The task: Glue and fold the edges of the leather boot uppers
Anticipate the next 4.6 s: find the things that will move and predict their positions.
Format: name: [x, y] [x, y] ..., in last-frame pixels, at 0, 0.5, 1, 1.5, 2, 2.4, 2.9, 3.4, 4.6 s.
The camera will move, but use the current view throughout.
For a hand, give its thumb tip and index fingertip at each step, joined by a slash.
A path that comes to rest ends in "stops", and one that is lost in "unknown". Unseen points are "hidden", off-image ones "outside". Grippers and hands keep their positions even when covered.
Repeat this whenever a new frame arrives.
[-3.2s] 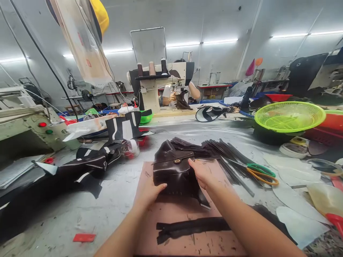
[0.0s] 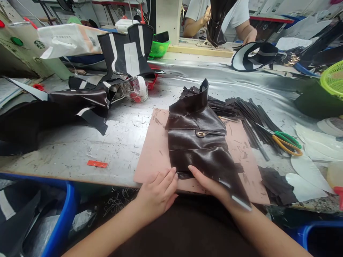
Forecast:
dark brown leather boot upper with buckle: [199, 141] [200, 142] [199, 140] [196, 137] [195, 134] [194, 134] [192, 134] stops
dark zipper strip: [185, 176] [192, 175] [197, 172] [207, 171] [216, 168] [196, 170] [195, 169] [199, 165] [197, 164]
scissors with green and yellow handles: [280, 139] [280, 139] [280, 139] [280, 139] [280, 139] [280, 139] [280, 139] [280, 139] [262, 200]
left hand: [175, 191]/[178, 177] [186, 191]/[183, 170] [190, 204]/[196, 175] [200, 208]/[199, 178] [213, 205]/[210, 177] [221, 206]/[217, 176] [230, 197]/[228, 165] [229, 196]/[222, 168] [229, 194]/[226, 165]

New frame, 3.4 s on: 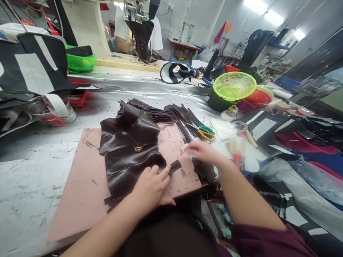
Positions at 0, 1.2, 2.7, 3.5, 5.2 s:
dark brown leather boot upper with buckle: [132, 150] [132, 152] [132, 150] [136, 156] [117, 219]
dark zipper strip: [144, 184] [143, 184] [141, 185] [134, 198] [123, 151]
scissors with green and yellow handles: [204, 131] [190, 197] [207, 139] [210, 147] [210, 147]
left hand: [174, 205]/[166, 177] [173, 202]/[168, 174] [167, 178]/[169, 171] [173, 187]/[171, 188] outside/[3, 172]
right hand: [189, 150]/[185, 151] [177, 198]/[178, 190] [209, 141]/[211, 137] [173, 186]/[172, 188] unknown

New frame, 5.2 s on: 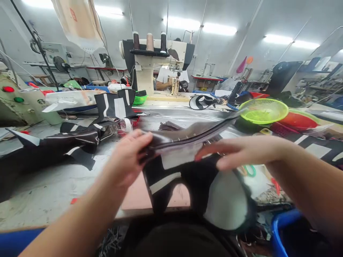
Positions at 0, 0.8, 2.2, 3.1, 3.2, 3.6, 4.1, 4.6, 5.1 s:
dark brown leather boot upper with buckle: [190, 168] [176, 179] [195, 181] [190, 188] [190, 187] [189, 188] [190, 188] [189, 187] [188, 186]
dark zipper strip: [190, 140] [173, 161] [193, 182] [174, 199] [174, 201] [174, 201] [170, 199] stops
left hand: [152, 142]/[152, 141] [157, 166]/[158, 163] [170, 174]/[168, 176] [169, 192]/[167, 198] [167, 200]/[166, 204] [162, 208]/[164, 213] [155, 213]/[162, 214] [153, 215]/[166, 214] [157, 218]/[160, 217]

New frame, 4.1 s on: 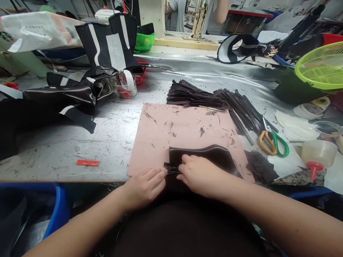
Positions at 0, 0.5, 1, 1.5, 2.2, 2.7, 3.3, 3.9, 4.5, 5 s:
dark brown leather boot upper with buckle: [203, 161] [201, 160] [200, 159] [201, 159] [196, 165] [195, 163] stops
dark zipper strip: [177, 170] [175, 169] [175, 169] [177, 169] [193, 169] [191, 168] [197, 170] [198, 167] stops
left hand: [159, 183]/[167, 183] [157, 184]/[171, 184] [161, 187]/[164, 186] [168, 196]/[170, 188] [177, 191]/[178, 174] [177, 185]/[180, 181] [187, 188]/[196, 179] [197, 186]/[203, 179] [211, 194]/[216, 182] [210, 187]/[212, 183]
right hand: [178, 175]/[184, 176] [178, 175]/[184, 176] [178, 175]/[185, 175] [180, 177]/[187, 175] [195, 174]/[202, 175] [200, 172]/[202, 175] [211, 174]/[220, 176] [218, 173]/[220, 178] [238, 178]/[242, 185] [239, 172]/[244, 181]

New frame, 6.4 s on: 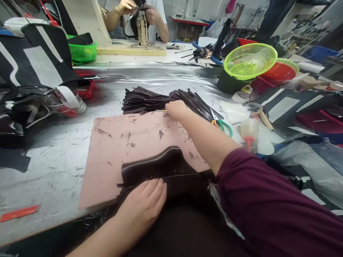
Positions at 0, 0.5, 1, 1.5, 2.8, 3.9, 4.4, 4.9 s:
dark zipper strip: [163, 178] [164, 178] [162, 183] [163, 179] [153, 183] stops
thin marking pen with yellow band: [163, 111] [165, 112] hidden hidden [163, 183] [162, 186] stops
left hand: [157, 196]/[167, 186] [150, 199]/[162, 190] [149, 202]/[160, 191] [148, 200]/[161, 190] [146, 203]/[157, 190] stops
right hand: [171, 112]/[168, 111] [170, 116]/[168, 115] [148, 160]/[152, 148] [148, 162]/[148, 153] [156, 179]/[156, 184] [155, 184]/[153, 190] stops

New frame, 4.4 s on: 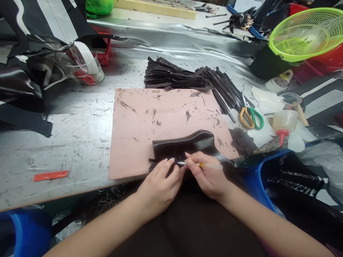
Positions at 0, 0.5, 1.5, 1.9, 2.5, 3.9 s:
right hand: [190, 162]/[186, 167] [190, 161]/[186, 168] [194, 157]/[193, 164] stops

